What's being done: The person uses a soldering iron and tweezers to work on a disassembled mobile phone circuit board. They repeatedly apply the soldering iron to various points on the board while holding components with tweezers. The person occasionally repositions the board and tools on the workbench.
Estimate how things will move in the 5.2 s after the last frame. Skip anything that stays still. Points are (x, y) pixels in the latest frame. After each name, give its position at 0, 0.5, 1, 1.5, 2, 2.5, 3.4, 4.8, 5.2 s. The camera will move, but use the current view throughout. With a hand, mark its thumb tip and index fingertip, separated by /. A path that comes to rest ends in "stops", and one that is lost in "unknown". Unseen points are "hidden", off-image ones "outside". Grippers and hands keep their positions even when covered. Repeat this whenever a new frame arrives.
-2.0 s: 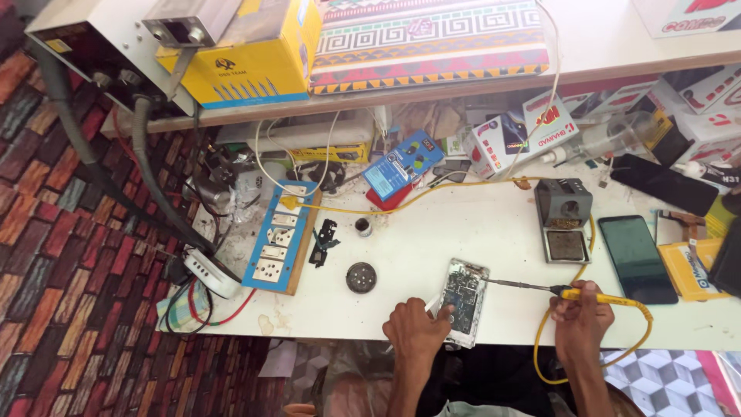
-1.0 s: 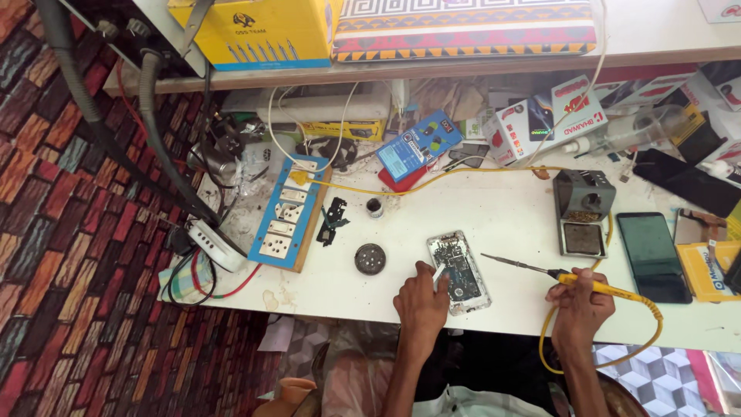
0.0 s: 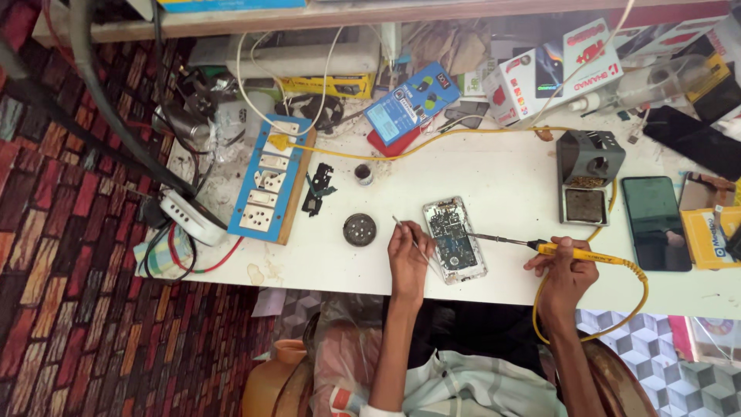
metal tweezers: (419, 249) (433, 213) (435, 211) (427, 220) (430, 224) (426, 222) (425, 218) (418, 217) (417, 216)
left hand: (406, 227)/(418, 229) (436, 211)/(451, 212) (445, 205)/(454, 208) (437, 216)/(444, 215) (436, 219)/(444, 213) (432, 220)/(437, 216) (432, 223)/(436, 216) (429, 219)/(431, 206) (428, 217)/(430, 205)
right hand: (566, 240)/(554, 243) (564, 240)/(551, 246) (559, 244)/(545, 251) (557, 243)/(546, 253) (567, 241)/(555, 247) (560, 237)/(566, 237) (555, 233)/(555, 232) (546, 250)/(543, 250) (546, 250)/(542, 249)

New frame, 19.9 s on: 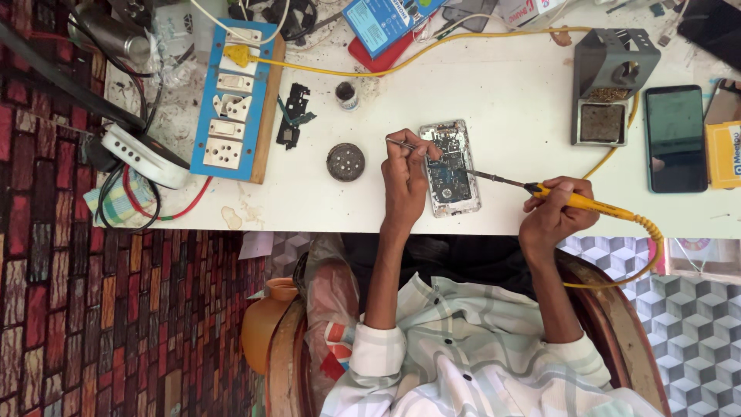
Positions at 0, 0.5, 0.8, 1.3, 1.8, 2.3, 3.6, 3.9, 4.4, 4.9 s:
yellow soldering iron: (541, 191) (536, 190) (536, 192) (538, 192) (561, 173) (571, 168) (562, 174) (540, 173) (524, 172) (521, 173)
metal tweezers: (405, 144) (404, 144) (404, 145) (404, 143) (404, 147) (400, 148) (403, 164) stops
left hand: (420, 145)/(422, 145) (420, 146)/(422, 144) (419, 145)/(421, 145) (419, 146)/(421, 144) (418, 149)/(420, 148) (413, 145)/(414, 146) (410, 164)/(413, 158) (408, 165)/(411, 157) stops
right hand: (567, 182)/(552, 188) (562, 180)/(547, 186) (563, 183)/(549, 189) (565, 184)/(551, 188) (578, 168)/(568, 169) (599, 159)/(577, 168) (590, 157)/(579, 173) (570, 162)/(550, 172) (550, 157)/(534, 168) (544, 159)/(530, 169)

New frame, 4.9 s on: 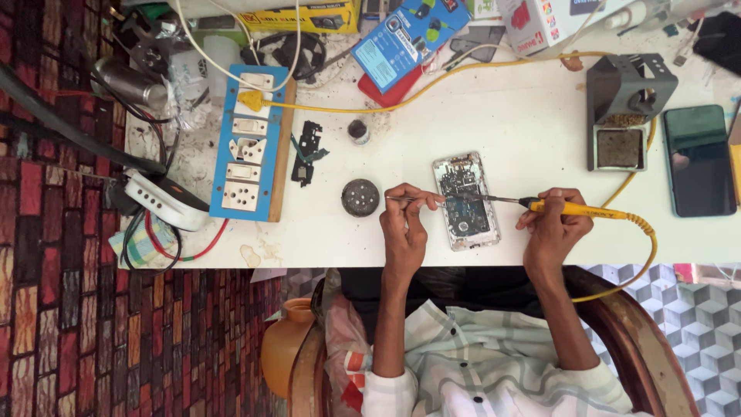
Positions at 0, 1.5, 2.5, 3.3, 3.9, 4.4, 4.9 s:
yellow soldering iron: (534, 204) (541, 207) (601, 210) (603, 201) (599, 205) (597, 215) (584, 223)
metal tweezers: (410, 198) (409, 198) (456, 182) (444, 180) stops
opened white phone with exposed circuit board: (465, 200) (465, 200) (485, 194) (498, 186) stops
left hand: (414, 201)/(419, 194) (418, 199)/(420, 195) (445, 178)/(447, 174) (447, 177)/(450, 176) (449, 176)/(456, 172) stops
right hand: (557, 190)/(543, 200) (564, 193)/(551, 202) (640, 208)/(615, 209) (645, 200)/(615, 196) (641, 199)/(609, 201) (630, 198)/(613, 218) (604, 205)/(602, 224)

